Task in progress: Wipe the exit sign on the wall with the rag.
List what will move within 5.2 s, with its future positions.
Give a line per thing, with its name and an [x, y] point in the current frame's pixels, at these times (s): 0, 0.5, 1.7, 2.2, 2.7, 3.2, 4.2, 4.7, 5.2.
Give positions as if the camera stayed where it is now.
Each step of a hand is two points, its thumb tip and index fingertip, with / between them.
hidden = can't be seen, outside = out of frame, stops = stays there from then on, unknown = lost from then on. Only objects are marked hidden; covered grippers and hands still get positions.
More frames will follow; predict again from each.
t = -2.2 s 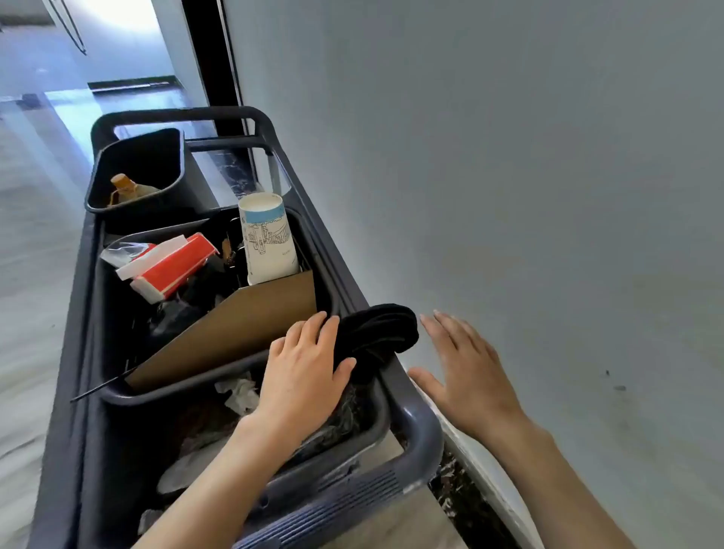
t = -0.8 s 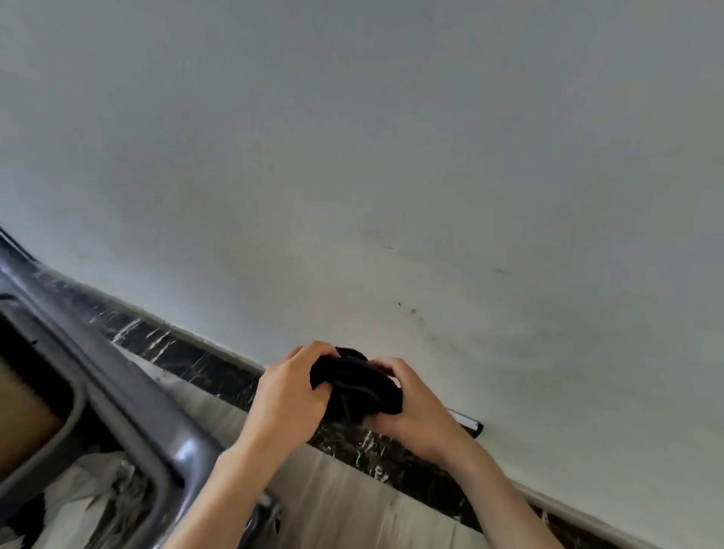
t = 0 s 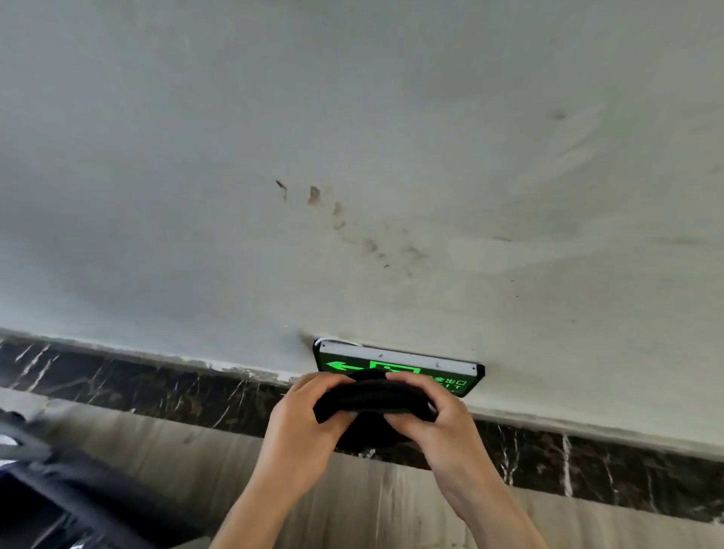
black cloth rag: [373, 408] [384, 399] [388, 382] [330, 355] [341, 356] [379, 360] [441, 384] [451, 425] [493, 390]
left hand: [351, 409]/[362, 383] [366, 399]/[374, 384] [376, 277]/[400, 255] stops
right hand: [389, 417]/[384, 379] [390, 398]/[391, 377] [378, 392]/[388, 365] [324, 381]/[325, 350] [339, 383]/[346, 350] [369, 387]/[382, 357] [439, 378]/[461, 362] [450, 420]/[464, 402] [488, 383]/[508, 370]

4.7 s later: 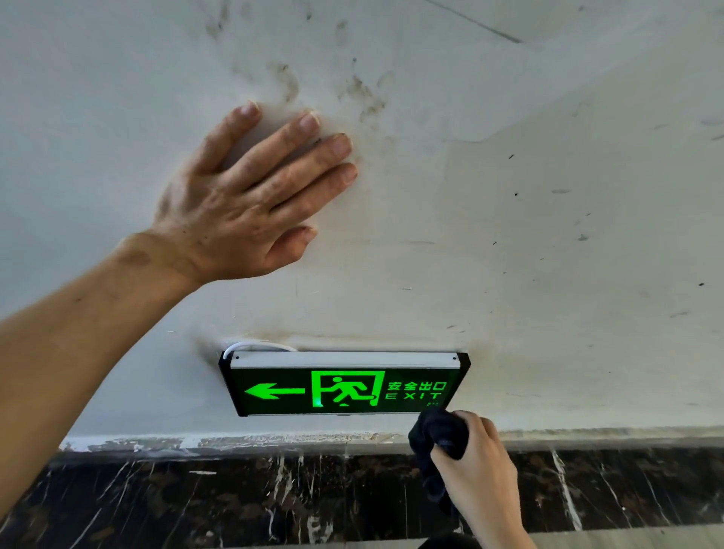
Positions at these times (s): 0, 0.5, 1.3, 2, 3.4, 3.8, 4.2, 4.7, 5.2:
black cloth rag: [439, 447] [486, 381] [458, 410] [444, 427] [340, 436] [279, 442] [214, 447] [378, 450] [436, 408]
right hand: [437, 439]/[450, 409] [477, 374]/[498, 350] [450, 406]/[458, 382] [446, 421]/[449, 404] [337, 425]/[355, 406] [275, 436]/[286, 418] [215, 454]/[223, 430] [380, 451]/[389, 418] [454, 392]/[473, 382]

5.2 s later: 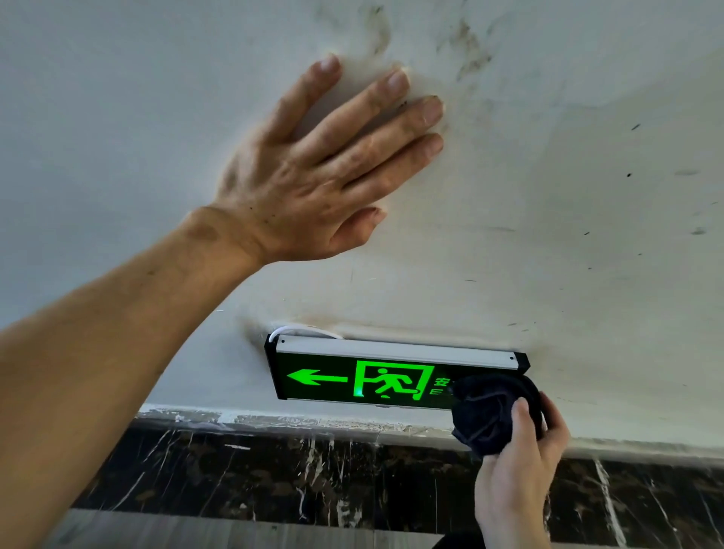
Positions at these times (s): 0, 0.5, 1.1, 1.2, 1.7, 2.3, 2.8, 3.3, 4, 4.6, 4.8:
black cloth rag: [492, 412] [417, 392] [300, 384] [294, 385] [280, 406] [314, 420] [389, 428] [462, 427] [467, 400] [425, 429] [371, 469]
left hand: [378, 184]/[425, 108] [378, 183]/[426, 108] [374, 186]/[428, 109] [374, 185]/[428, 108] [377, 185]/[430, 110] [376, 187]/[429, 111] [375, 185]/[426, 108] [373, 184]/[424, 105] [376, 188]/[423, 107] [391, 400]/[413, 338] [376, 495]/[362, 405]
right hand: [515, 396]/[537, 388] [426, 369]/[443, 362] [290, 382]/[309, 357] [279, 379]/[291, 359] [274, 397]/[282, 383] [316, 403]/[323, 391] [406, 411]/[421, 399] [481, 410]/[509, 410] [494, 386]/[509, 371] [440, 409]/[452, 369] [359, 440]/[383, 419]

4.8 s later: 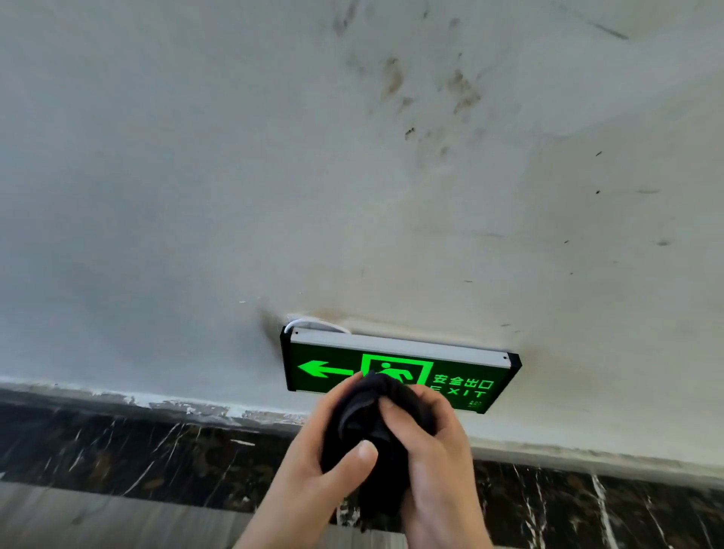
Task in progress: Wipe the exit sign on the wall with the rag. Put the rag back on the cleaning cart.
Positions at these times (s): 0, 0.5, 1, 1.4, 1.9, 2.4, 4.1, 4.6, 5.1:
black cloth rag: [373, 436] [257, 402] [232, 347] [269, 342] [274, 370] [277, 390] [408, 408] [646, 127] hidden
left hand: [377, 454]/[367, 384] [267, 398]/[251, 379] [247, 355]/[215, 331] [282, 356]/[261, 321] [272, 384]/[274, 367] [272, 408]/[280, 387] [367, 397]/[377, 372] unknown
right hand: [364, 411]/[385, 396] [372, 294]/[399, 237] [376, 233]/[400, 173] [376, 232]/[399, 172] [377, 232]/[399, 170] [377, 232]/[395, 173] [451, 391]/[452, 374] unknown

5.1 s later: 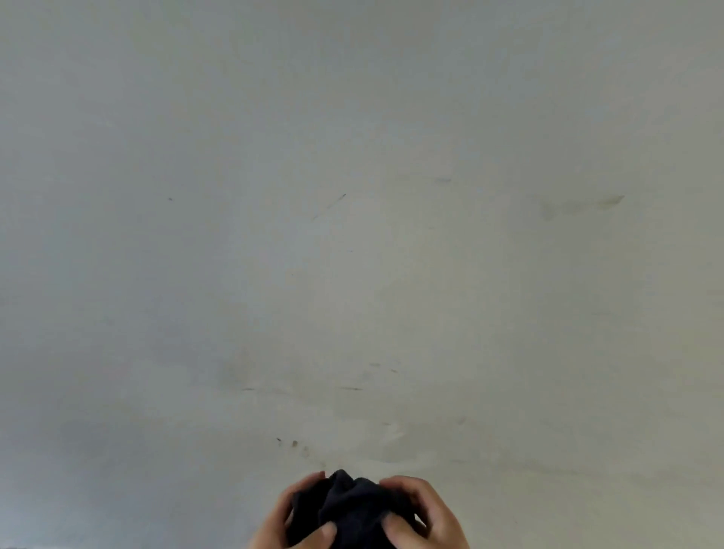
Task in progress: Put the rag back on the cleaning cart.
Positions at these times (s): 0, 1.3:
black cloth rag: [353, 512] outside
left hand: [332, 531]/[328, 484] outside
right hand: [380, 524]/[372, 502] outside

